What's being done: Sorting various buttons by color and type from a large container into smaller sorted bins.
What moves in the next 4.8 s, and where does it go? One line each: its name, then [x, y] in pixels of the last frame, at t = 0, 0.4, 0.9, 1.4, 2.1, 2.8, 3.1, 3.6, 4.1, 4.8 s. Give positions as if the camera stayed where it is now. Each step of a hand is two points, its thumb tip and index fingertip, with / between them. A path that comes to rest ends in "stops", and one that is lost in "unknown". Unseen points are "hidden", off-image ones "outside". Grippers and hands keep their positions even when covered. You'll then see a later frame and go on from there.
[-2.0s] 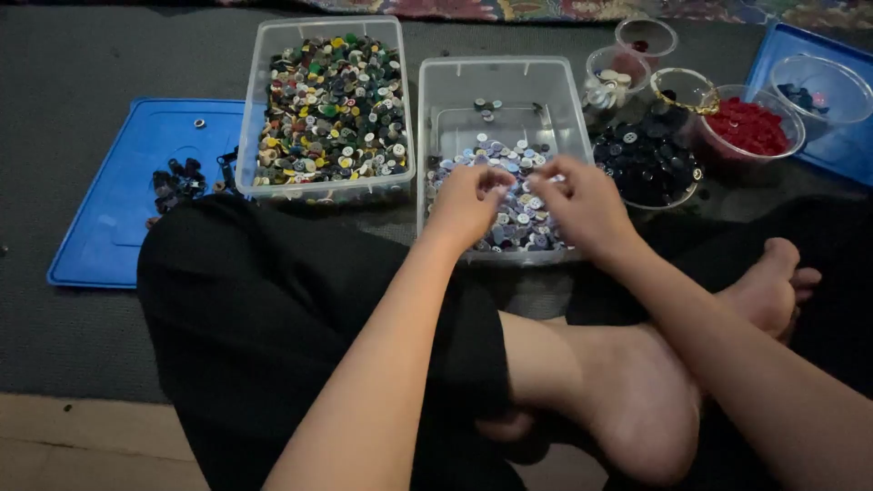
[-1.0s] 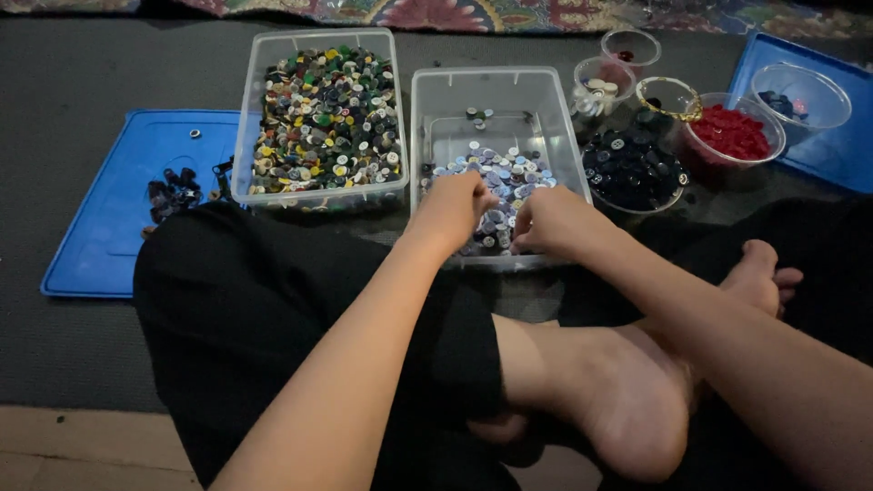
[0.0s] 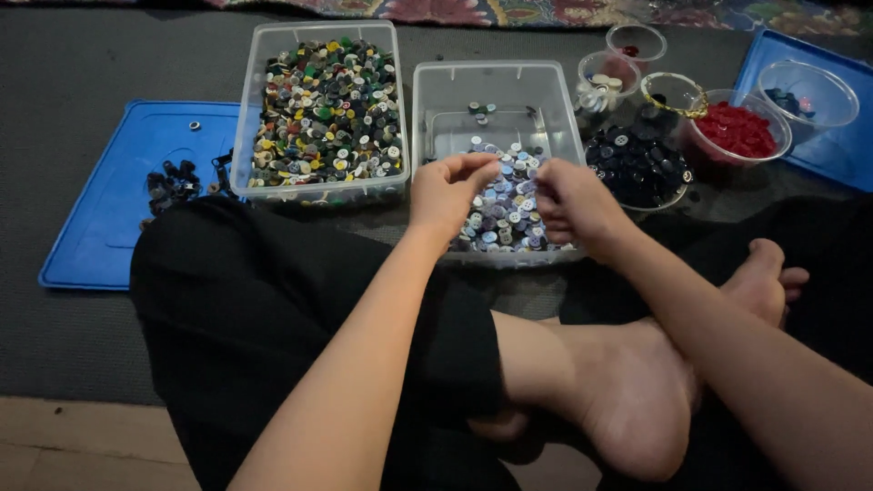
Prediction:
left hand: [502, 168]/[494, 159] [464, 155]/[466, 165] [471, 184]/[461, 189] [503, 177]/[507, 187] [511, 163]/[513, 186] [481, 203]/[488, 187] [482, 187]/[480, 205] [466, 160]/[477, 168] [461, 210]/[464, 210] [496, 170]/[492, 187]
right hand: [539, 172]/[562, 195] [570, 156]/[576, 179] [542, 145]/[542, 177] [536, 152]/[527, 171] [512, 169]/[516, 178] [512, 218]/[507, 207] [508, 207]/[504, 203] [531, 155]/[523, 143] [532, 180]/[519, 175] [533, 165]/[517, 174]

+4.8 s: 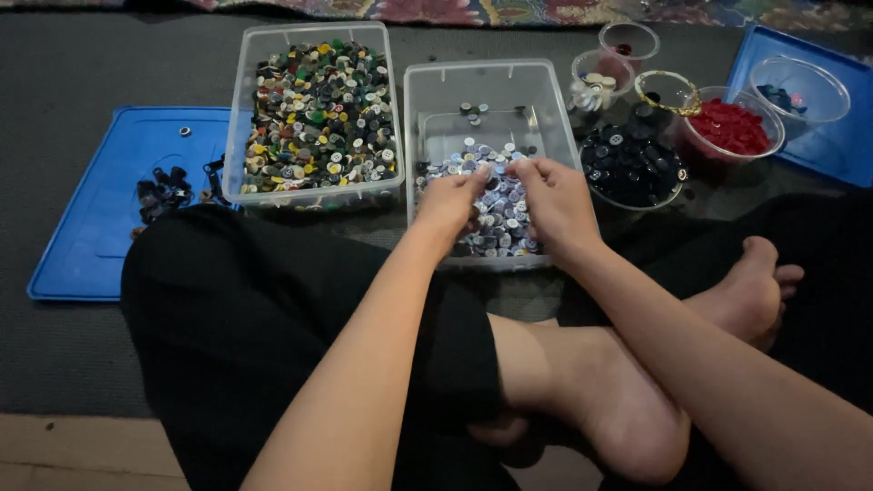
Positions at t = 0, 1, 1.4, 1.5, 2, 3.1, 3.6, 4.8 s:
left hand: [486, 169]/[483, 186] [465, 225]/[461, 223] [469, 174]/[473, 196] [453, 163]/[462, 172] [451, 198]/[456, 210] [468, 164]/[458, 177] [462, 133]/[469, 143] [484, 188]/[477, 209]
right hand: [522, 164]/[507, 173] [519, 173]/[516, 178] [521, 176]/[513, 180] [520, 177]/[511, 181] [517, 180]/[514, 187] [508, 186]/[507, 167] [506, 173]/[508, 177] [498, 164]/[498, 182]

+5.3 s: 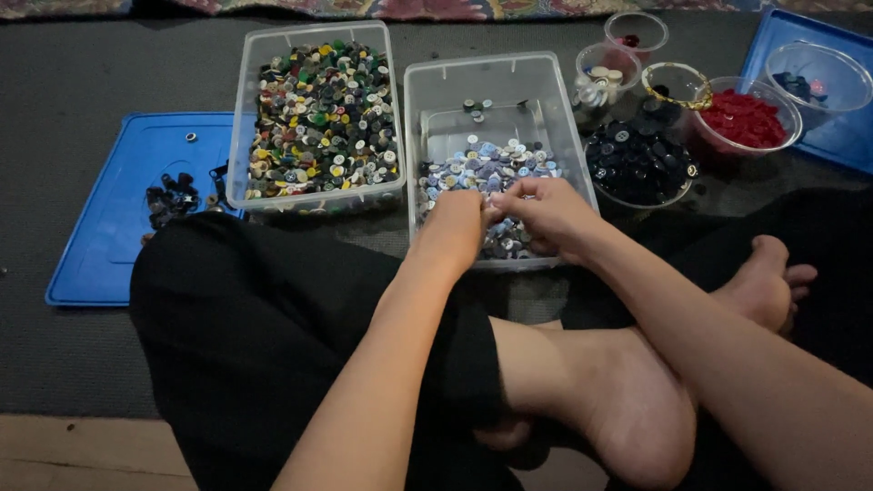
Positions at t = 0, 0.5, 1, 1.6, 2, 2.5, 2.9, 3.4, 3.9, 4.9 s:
handful of dark buttons: hidden hidden hidden hidden hidden hidden [547, 189] hidden hidden [571, 188]
left hand: [494, 214]/[481, 227] [451, 157]/[456, 172] [463, 220]/[452, 218] [452, 214]/[442, 176] [456, 220]/[455, 210] [462, 193]/[468, 205] [449, 153]/[450, 166] [451, 213]/[452, 217] [468, 184]/[463, 199] [467, 223]/[468, 224]
right hand: [491, 200]/[501, 210] [494, 208]/[496, 203] [514, 202]/[508, 189] [503, 214]/[505, 199] [506, 212]/[502, 203] [533, 169]/[530, 190] [538, 162]/[525, 163] [526, 148]/[536, 190] [497, 182]/[502, 175] [571, 136]/[577, 167]

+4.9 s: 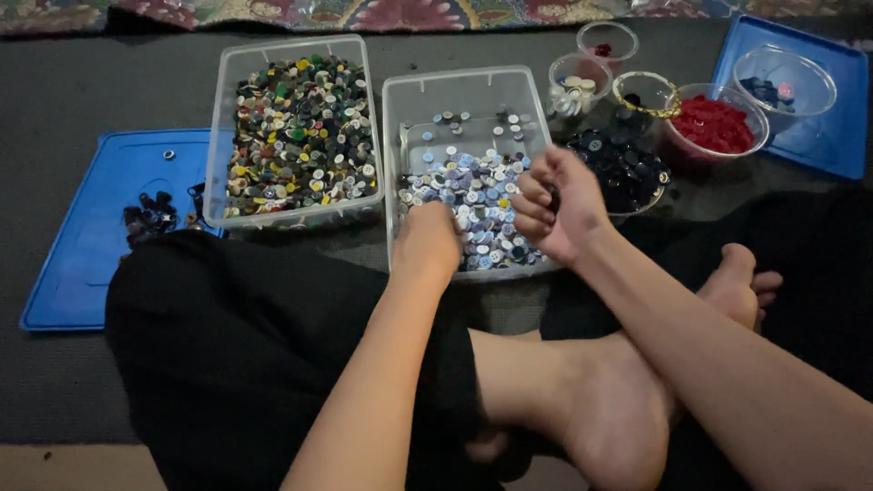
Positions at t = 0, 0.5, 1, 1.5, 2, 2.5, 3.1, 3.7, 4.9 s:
handful of dark buttons: [552, 199] [561, 194] [570, 188] [580, 182] hidden hidden hidden hidden hidden
left hand: [451, 236]/[453, 237] [451, 235]/[457, 233] [506, 259]/[507, 249] [523, 269]/[535, 266] [506, 198]/[506, 212] [474, 188]/[482, 207] [486, 195]/[484, 230] [502, 190]/[504, 210] [521, 219]/[517, 227]
right hand: [550, 148]/[557, 179] [499, 220]/[524, 234] [514, 259]/[522, 250] [550, 141]/[546, 158] [534, 159]/[521, 183] [520, 239]/[517, 241] [520, 192]/[519, 205] [542, 180]/[527, 197] [566, 191]/[553, 217]

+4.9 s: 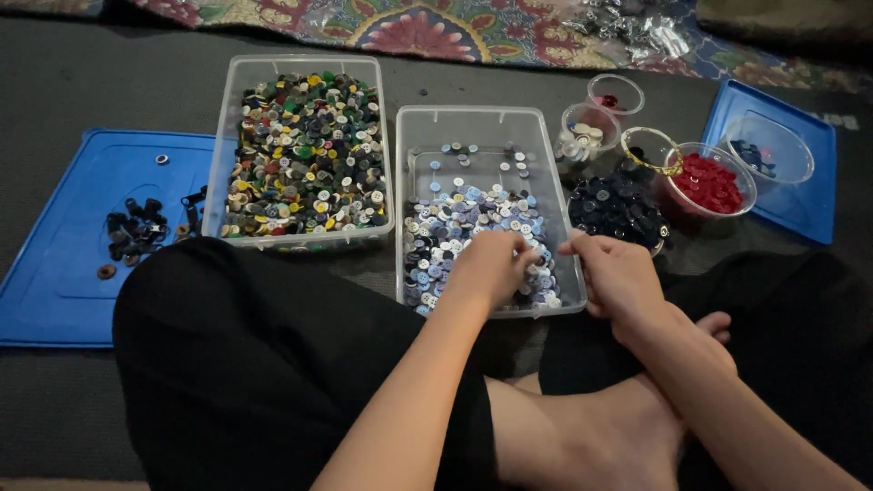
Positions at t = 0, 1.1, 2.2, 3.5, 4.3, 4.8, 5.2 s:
left hand: [531, 258]/[525, 265] [439, 250]/[441, 247] [472, 244]/[467, 246] [466, 245]/[459, 222] [446, 224]/[447, 225] [427, 220]/[426, 219] [414, 274]/[421, 265]
right hand: [579, 237]/[564, 260] [485, 282]/[477, 281] [510, 237]/[510, 234] [504, 243]/[503, 243] [504, 238]/[506, 263] stops

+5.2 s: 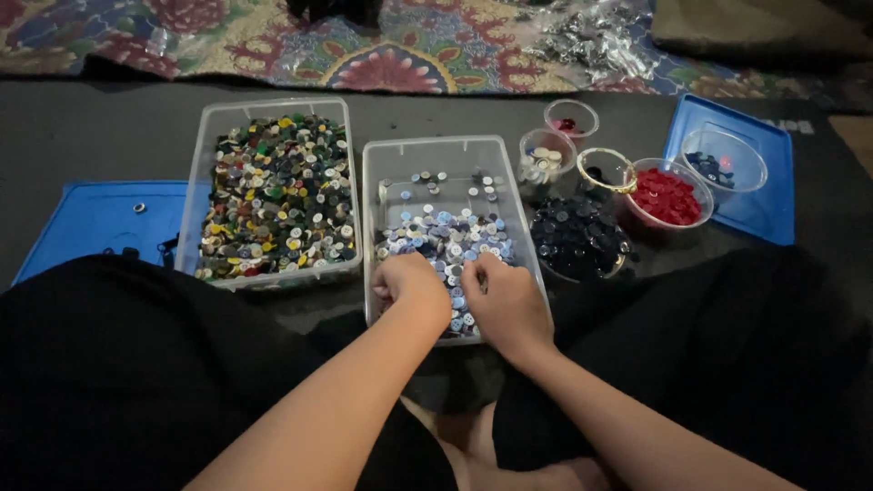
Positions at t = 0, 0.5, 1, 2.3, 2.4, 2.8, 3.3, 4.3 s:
left hand: [393, 306]/[401, 296] [376, 314]/[396, 318] [377, 309]/[392, 320] [416, 306]/[422, 306] [444, 283]/[432, 288] [446, 291]/[442, 293] [436, 239]/[462, 238] [411, 311]/[409, 314]
right hand: [472, 265]/[478, 294] [477, 272]/[487, 299] [479, 274]/[489, 298] [478, 271]/[490, 297] [476, 271]/[489, 298] [479, 269]/[487, 293] [484, 258]/[493, 287] [452, 300]/[450, 305]

